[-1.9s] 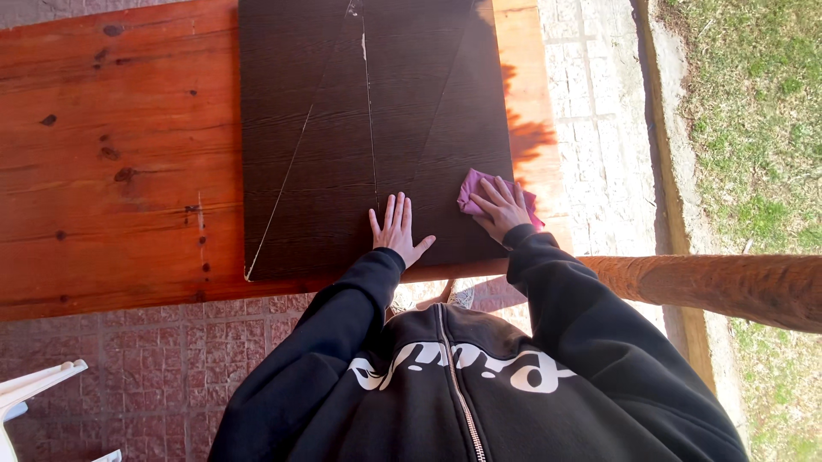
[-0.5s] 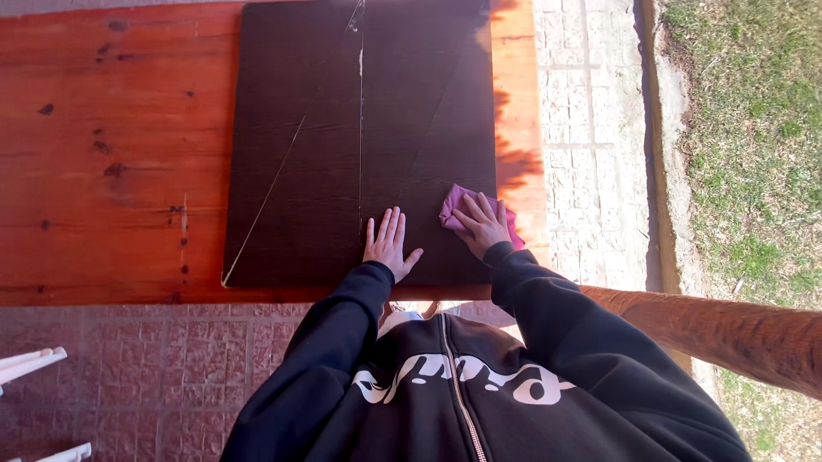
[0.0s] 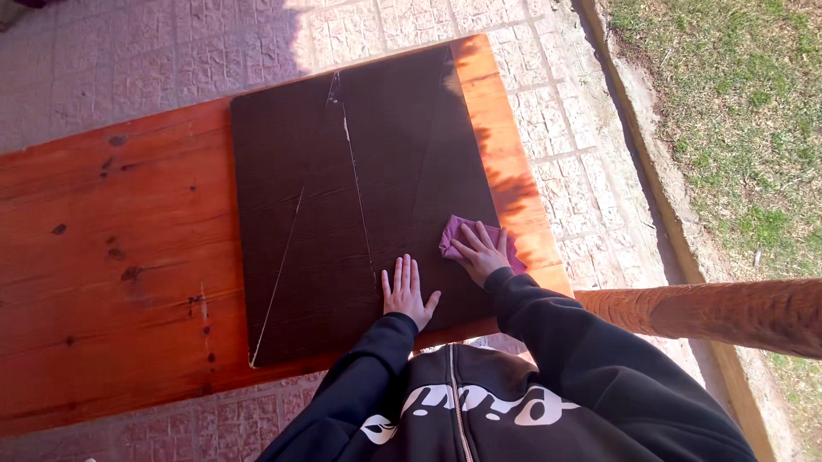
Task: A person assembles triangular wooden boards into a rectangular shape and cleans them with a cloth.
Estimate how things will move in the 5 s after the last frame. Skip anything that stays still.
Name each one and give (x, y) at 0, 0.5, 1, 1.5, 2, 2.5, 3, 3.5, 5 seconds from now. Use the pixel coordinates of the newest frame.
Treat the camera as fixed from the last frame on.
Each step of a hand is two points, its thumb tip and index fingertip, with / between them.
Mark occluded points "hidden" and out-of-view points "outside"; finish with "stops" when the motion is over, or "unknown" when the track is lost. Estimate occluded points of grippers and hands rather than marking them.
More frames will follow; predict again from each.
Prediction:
purple cleaning cloth: (478, 245) (466, 239) (446, 263) (437, 254) (439, 252) (450, 256) (448, 260) (440, 254) (464, 228)
left hand: (439, 293)/(416, 261) (440, 293)/(415, 261) (440, 292)/(402, 257) (437, 291)/(404, 258) (437, 294)/(406, 259) (434, 292)/(405, 260) (431, 294)/(405, 260) (432, 293)/(405, 265) (435, 263)/(412, 237)
right hand: (455, 260)/(449, 240) (447, 258)/(438, 240) (440, 287)/(422, 274) (424, 276)/(410, 264) (434, 273)/(409, 261) (446, 276)/(419, 268) (446, 281)/(417, 276) (437, 275)/(409, 267) (459, 249)/(434, 237)

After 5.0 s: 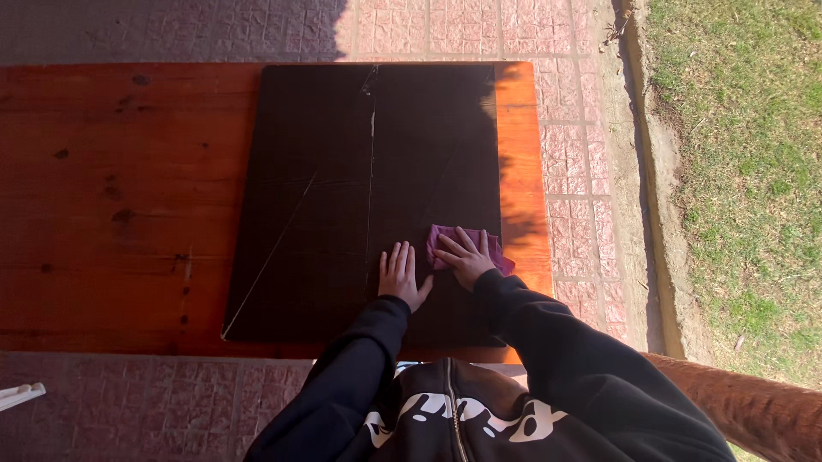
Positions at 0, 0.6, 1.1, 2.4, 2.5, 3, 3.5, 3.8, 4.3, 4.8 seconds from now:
purple cleaning cloth: (466, 250) (459, 245) (466, 248) (466, 244) (467, 252) (458, 240) (465, 238) (456, 245) (472, 227) (469, 241)
right hand: (456, 270)/(434, 253) (445, 265)/(426, 245) (447, 266)/(434, 245) (443, 255)/(440, 238) (446, 266)/(440, 246) (436, 253)/(429, 233) (448, 250)/(438, 235) (436, 257)/(428, 240) (454, 239)/(448, 225) (457, 264)/(444, 243)

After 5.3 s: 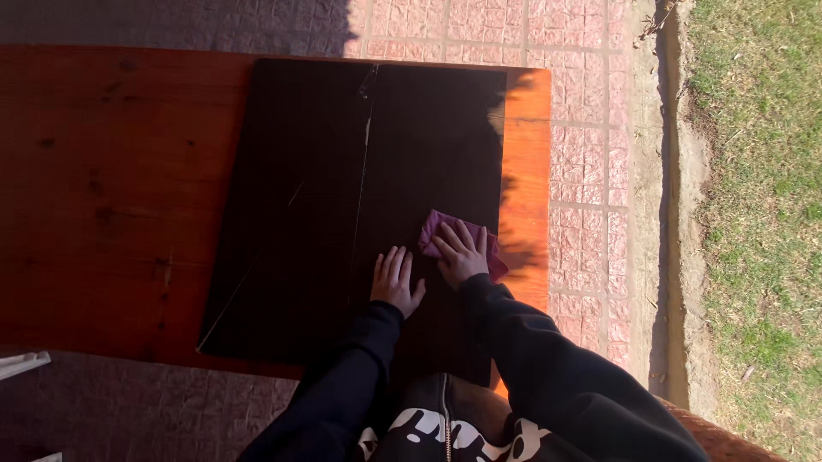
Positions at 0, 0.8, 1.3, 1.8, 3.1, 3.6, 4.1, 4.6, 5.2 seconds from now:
purple cleaning cloth: (459, 244) (456, 236) (472, 246) (457, 249) (452, 228) (465, 244) (446, 231) (464, 206) (469, 208)
right hand: (442, 261)/(432, 237) (435, 256)/(427, 230) (454, 268)/(442, 243) (441, 273)/(427, 248) (428, 243)/(423, 221) (440, 262)/(437, 238) (422, 247)/(417, 228) (441, 222)/(437, 200) (448, 228)/(441, 206)

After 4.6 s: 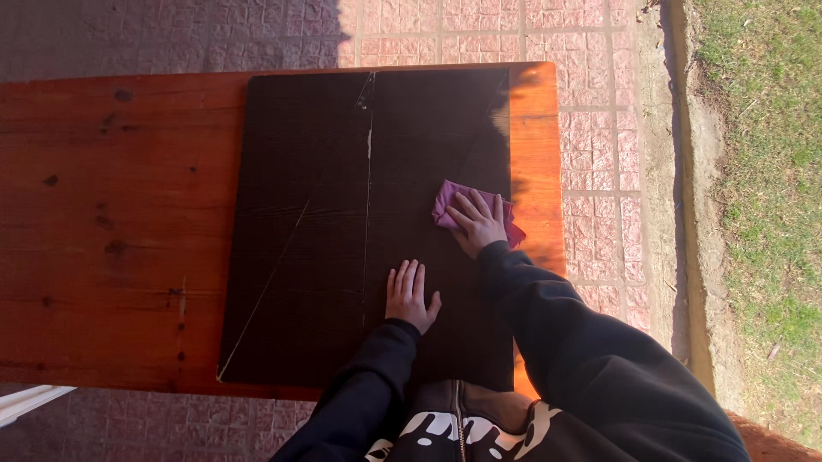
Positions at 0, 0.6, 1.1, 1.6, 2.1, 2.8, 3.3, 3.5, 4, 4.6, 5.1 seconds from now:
purple cleaning cloth: (474, 212) (479, 214) (481, 210) (481, 201) (486, 200) (476, 195) (477, 200) (478, 191) (479, 200) (478, 215) (484, 221)
left hand: (436, 293)/(424, 266) (434, 291)/(422, 264) (461, 246)/(449, 218) (461, 244)/(448, 213) (461, 242)/(448, 212) (461, 244)/(441, 208) (461, 244)/(441, 210) (461, 244)/(442, 208) (462, 242)/(441, 208) (461, 248)/(443, 214) (463, 249)/(443, 215)
right hand: (452, 230)/(446, 208) (459, 236)/(451, 213) (460, 228)/(454, 207) (457, 215)/(454, 195) (463, 212)/(460, 192) (453, 209)/(450, 189) (456, 218)/(448, 198) (455, 205)/(450, 186) (456, 213)/(452, 193) (456, 229)/(450, 207) (458, 233)/(455, 212)

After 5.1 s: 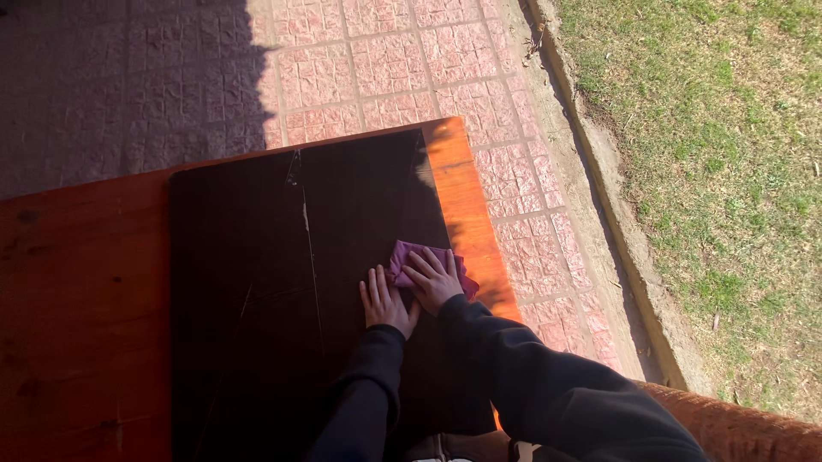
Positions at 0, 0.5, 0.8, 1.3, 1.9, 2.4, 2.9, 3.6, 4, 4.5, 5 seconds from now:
purple cleaning cloth: (430, 269) (426, 261) (425, 249) (427, 240) (438, 235) (433, 231) (426, 230) (422, 229) (432, 238) (427, 233) (425, 221)
left hand: (417, 301)/(390, 272) (416, 300)/(389, 268) (416, 300)/(390, 266) (415, 300)/(389, 267) (419, 275)/(393, 244) stops
right hand: (409, 286)/(401, 267) (404, 277)/(398, 261) (402, 264)/(397, 247) (407, 258)/(399, 239) (416, 247)/(412, 230) (411, 245)/(405, 228) (400, 241)/(398, 223) (399, 242)/(394, 225) (410, 250)/(406, 232) (403, 248)/(399, 231) (400, 236)/(396, 219)

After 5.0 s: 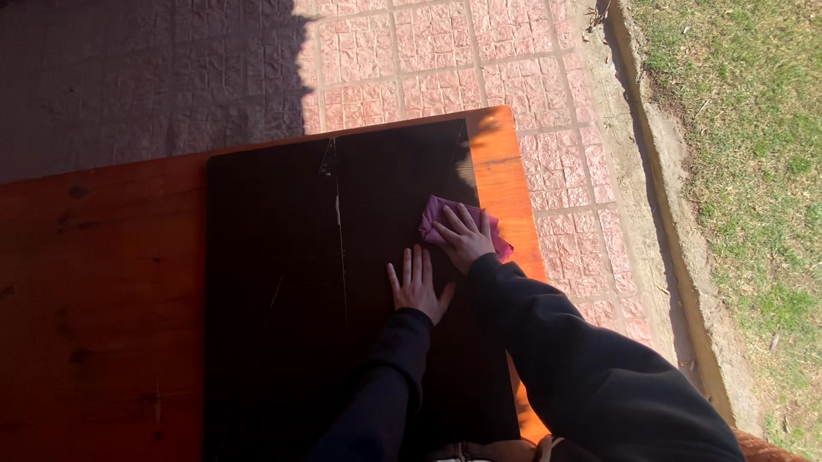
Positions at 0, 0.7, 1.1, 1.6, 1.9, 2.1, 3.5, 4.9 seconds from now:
purple cleaning cloth: (462, 227) (471, 226) (470, 219) (469, 207) (464, 189) (461, 204) (461, 174) (465, 146)
left hand: (453, 287)/(426, 252) (459, 258)/(439, 225) (460, 254)/(443, 227) (460, 256)/(442, 225) (461, 253)/(441, 224) (461, 255)/(442, 226) (461, 231)/(444, 196) (462, 226)/(445, 192)
right hand: (435, 242)/(431, 222) (451, 235)/(446, 219) (452, 229)/(446, 214) (448, 222)/(443, 205) (442, 203)/(439, 185) (438, 217)/(432, 200) (439, 188)/(435, 170) (444, 163)/(441, 141)

